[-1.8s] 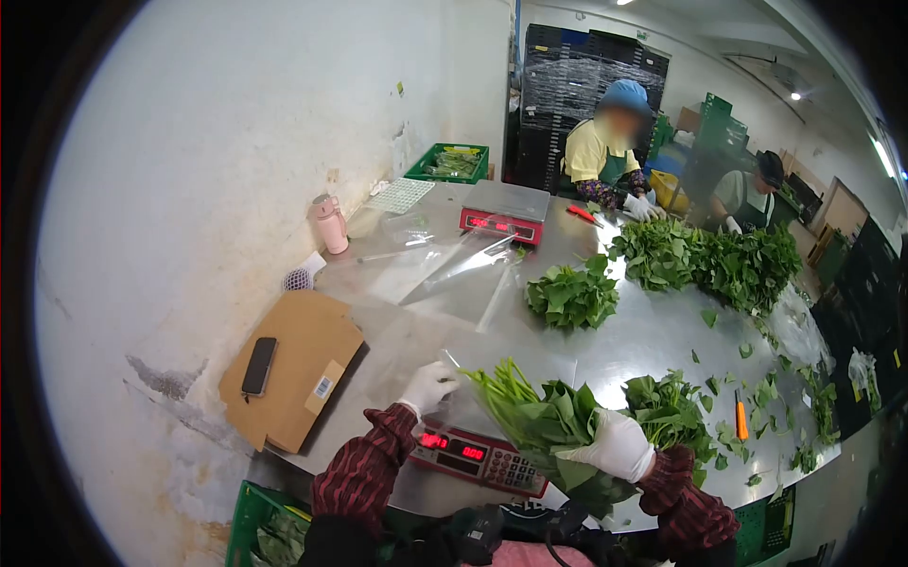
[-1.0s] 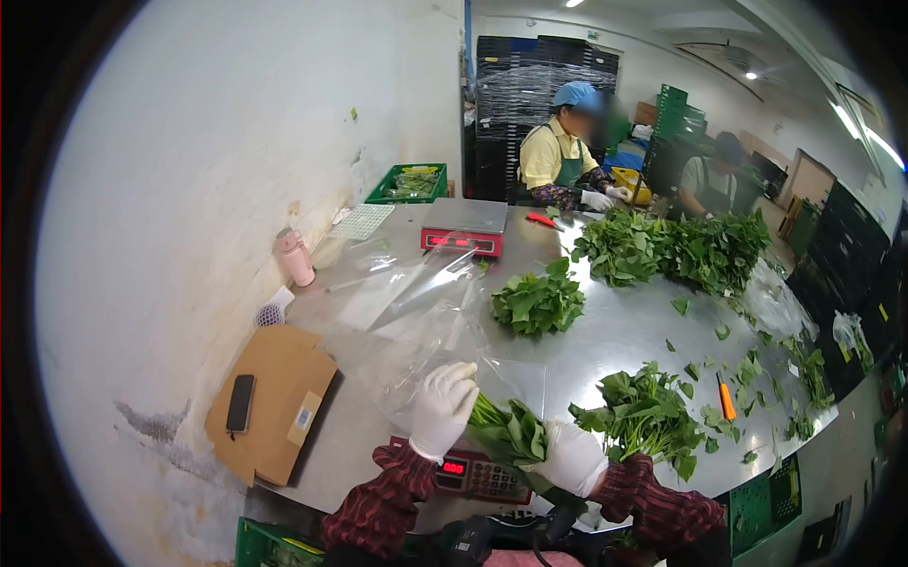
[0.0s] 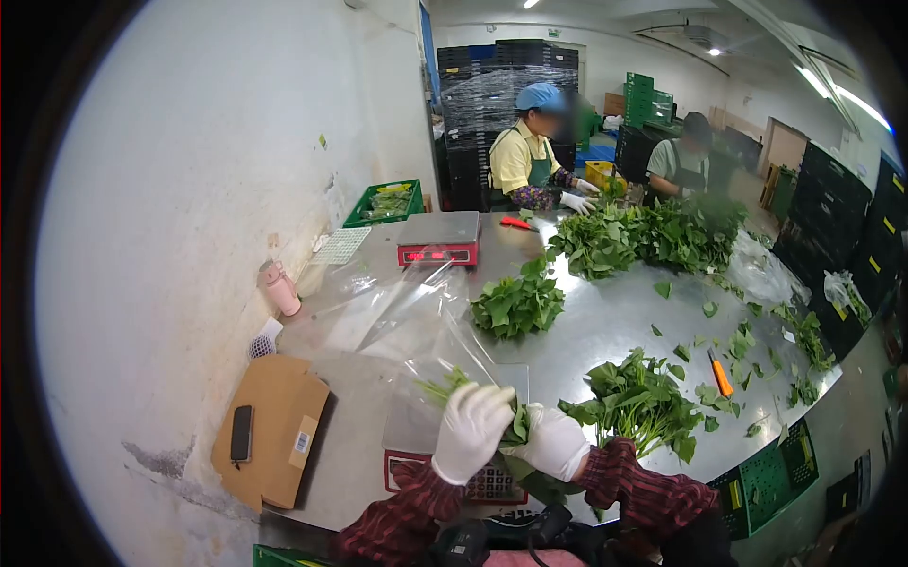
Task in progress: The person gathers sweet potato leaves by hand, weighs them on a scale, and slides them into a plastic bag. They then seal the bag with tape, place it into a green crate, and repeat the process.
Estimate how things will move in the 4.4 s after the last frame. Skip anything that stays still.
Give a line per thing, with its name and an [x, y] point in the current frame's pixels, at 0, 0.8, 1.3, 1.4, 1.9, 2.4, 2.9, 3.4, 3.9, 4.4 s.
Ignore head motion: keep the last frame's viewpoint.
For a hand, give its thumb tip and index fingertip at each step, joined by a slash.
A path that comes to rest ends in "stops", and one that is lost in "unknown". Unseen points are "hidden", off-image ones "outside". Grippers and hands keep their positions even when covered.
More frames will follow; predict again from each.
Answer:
bunch of sweet potato leaves: [511, 425] [497, 398] [473, 373] [457, 377] [385, 436] [342, 455] [321, 458] [224, 452] [245, 473] [298, 470]
clear plastic bag: [437, 354] [439, 321] [450, 359] [424, 365] [329, 438] [314, 485] [290, 480] [247, 470] [269, 484] [296, 482]
clear plastic sheet with white label: [528, 456] [507, 439] [486, 425] [476, 436] [408, 445] [336, 450] [316, 452] [202, 428] [205, 435] [248, 288]
left hand: [499, 409]/[500, 404] [383, 403]/[369, 368] [445, 453]/[426, 428] [457, 471]/[430, 445] [350, 469]/[341, 468] [266, 474]/[272, 478] [250, 479]/[257, 483] [218, 463]/[221, 467] [239, 484]/[206, 454] [255, 478]/[256, 475]
right hand: [507, 449]/[533, 421] [507, 435]/[520, 402] [480, 403]/[492, 372] [467, 403]/[478, 373] [353, 426]/[371, 406] [295, 426]/[307, 425] [292, 441]/[313, 421] [215, 432]/[213, 418] [213, 431]/[205, 429] [311, 295]/[320, 295]

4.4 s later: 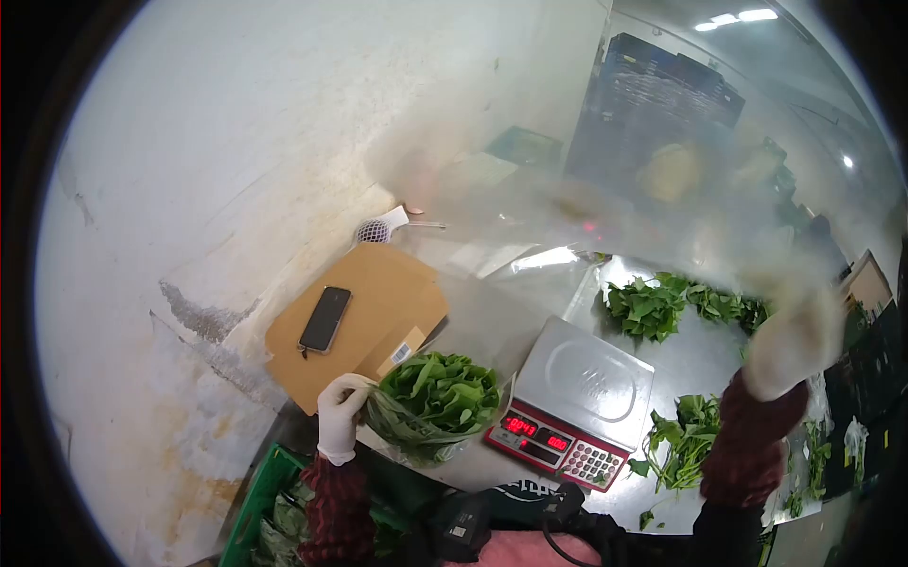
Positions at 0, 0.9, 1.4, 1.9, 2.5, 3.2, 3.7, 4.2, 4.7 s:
bunch of sweet potato leaves: [434, 398] [448, 414] [445, 449] [548, 429] [633, 385] [610, 391] [618, 390] [619, 397] [610, 397]
clear plastic bag: [431, 414] [452, 424] [455, 449] [548, 429] [633, 385] [609, 393] [616, 396] [618, 402] [609, 400]
clear plastic sheet with white label: [610, 191] [639, 370] stops
left hand: [364, 390]/[369, 388] [371, 416]/[367, 412] [286, 443]/[293, 424] [302, 351]/[285, 295] [534, 407]/[535, 406] [612, 434]/[629, 406] [623, 436]/[644, 417] [618, 490]/[626, 481] [598, 503]/[605, 494]
right hand: [782, 283]/[763, 278] [500, 412]/[501, 398] [541, 427]/[547, 412] [729, 407]/[715, 412] [679, 442]/[679, 440] [625, 458]/[612, 479] [624, 463]/[618, 483] [631, 470]/[625, 487] [624, 476]/[615, 482]

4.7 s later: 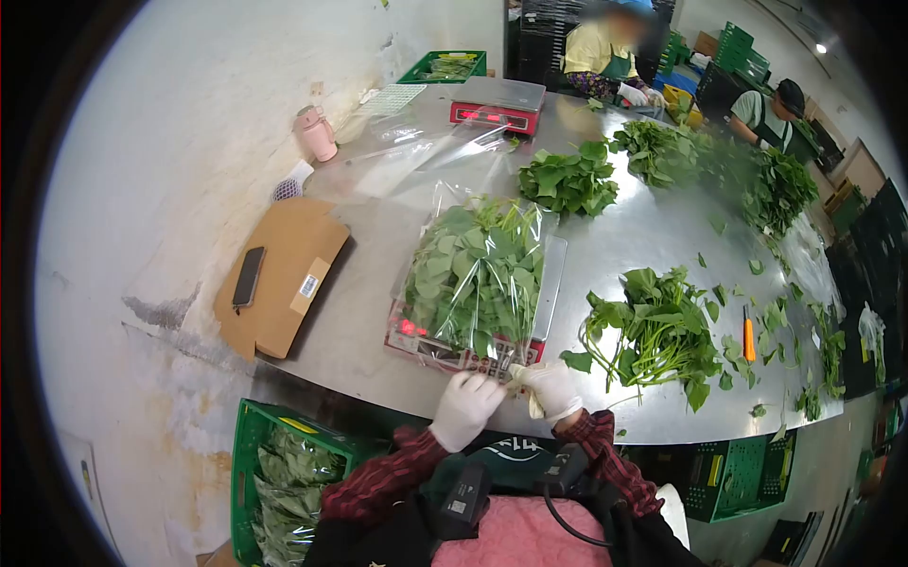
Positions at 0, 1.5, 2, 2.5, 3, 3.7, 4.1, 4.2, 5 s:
bunch of sweet potato leaves: [475, 276] [474, 278] [468, 277] [470, 278] [471, 275] [476, 275] [457, 255] [446, 237] [224, 536]
clear plastic bag: [475, 279] [474, 276] [468, 274] [469, 276] [471, 273] [475, 273] [457, 255] [446, 237] [224, 536]
left hand: [489, 406]/[496, 394] [395, 306]/[394, 311] [409, 323]/[408, 320] [406, 326]/[404, 320] [393, 329]/[396, 318] [425, 341]/[430, 309] [400, 310]/[400, 295] [395, 290]/[394, 278] [256, 540]/[240, 527]
right hand: [516, 371]/[512, 379] [537, 321]/[543, 337] [513, 322]/[531, 300] [512, 317]/[530, 308] [513, 317]/[531, 310] [545, 296]/[567, 301] [528, 249]/[525, 257] [509, 193]/[502, 198] [182, 520]/[194, 515]

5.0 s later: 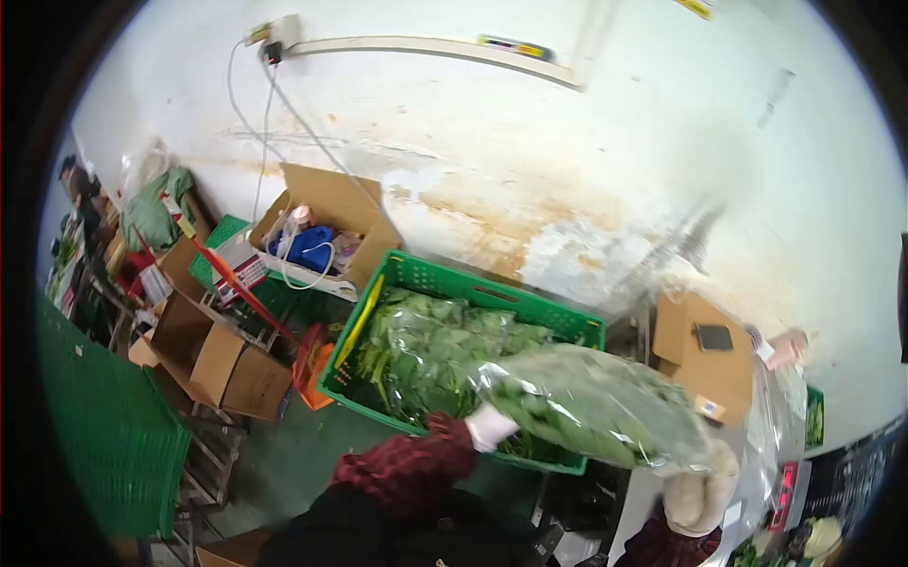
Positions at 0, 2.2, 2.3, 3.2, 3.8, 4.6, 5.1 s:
bunch of sweet potato leaves: [589, 407] hidden [449, 357] [522, 394] [526, 396] [533, 389] [542, 376]
clear plastic bag: [589, 407] hidden [449, 357] [522, 394] [526, 396] [533, 389] [542, 376]

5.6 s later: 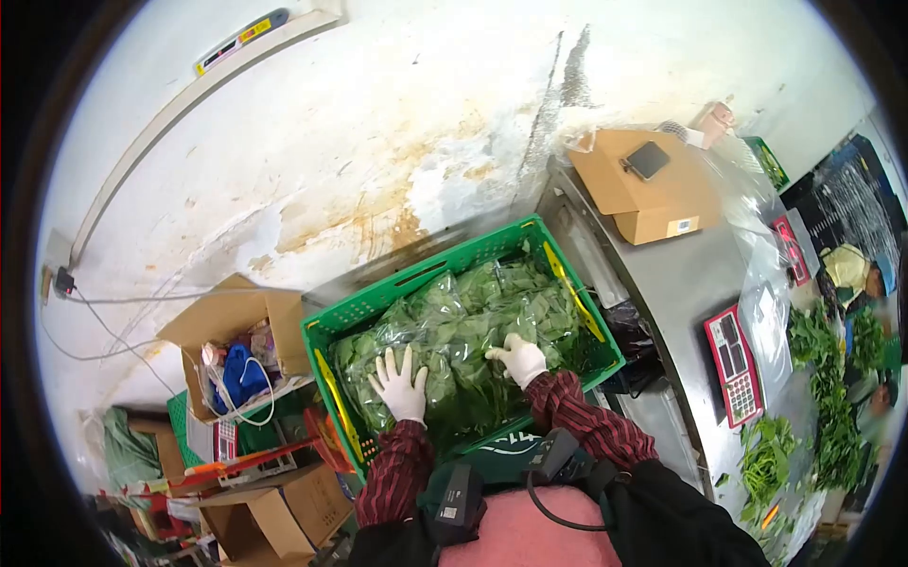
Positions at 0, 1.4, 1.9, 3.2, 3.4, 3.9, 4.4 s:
bunch of sweet potato leaves: [766, 461] [766, 461] [766, 461] [777, 471] [773, 465] [772, 458] [797, 453]
left hand: [424, 370]/[408, 349] [658, 379]/[676, 368] [766, 356]/[771, 342] [781, 434]/[777, 441] [773, 448]/[769, 448] [763, 459]/[758, 452] [790, 463]/[786, 462]
right hand: [489, 353]/[508, 357] [712, 416]/[702, 429] [750, 451]/[739, 455] [764, 474]/[742, 486] [760, 475]/[742, 489] [761, 472]/[751, 483] [783, 461]/[780, 462]

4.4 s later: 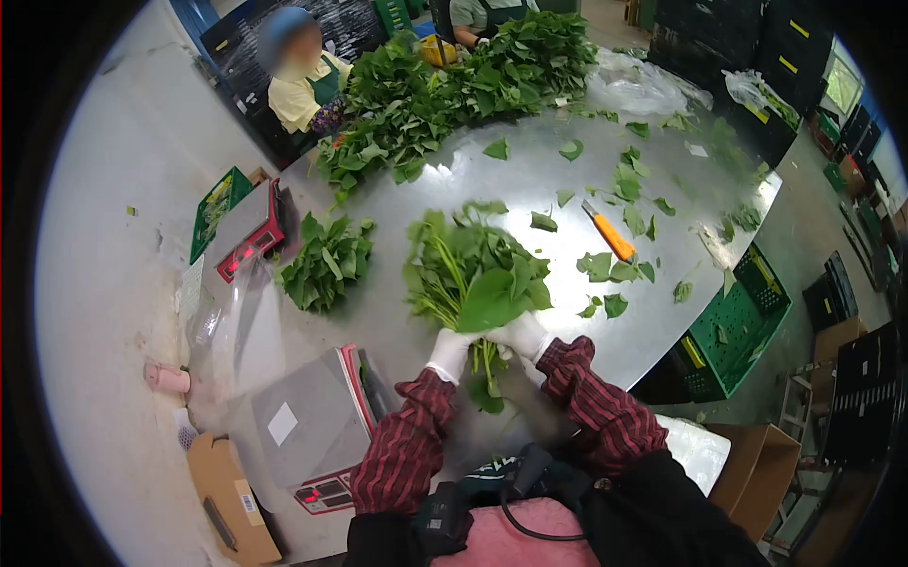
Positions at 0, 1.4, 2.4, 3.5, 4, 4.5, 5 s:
bunch of sweet potato leaves: [475, 281] [459, 396] [286, 408] [281, 416] [286, 402] [285, 399] [278, 409]
left hand: [485, 321]/[488, 316] [479, 473]/[486, 453] [276, 463]/[261, 430] [285, 468]/[264, 443] [295, 456]/[283, 445] stops
right hand: [481, 335]/[487, 333] [512, 403]/[495, 391] [447, 478]/[447, 460] [494, 334]/[503, 329] [290, 443]/[306, 444] [308, 443]/[315, 445] [287, 462]/[310, 466]

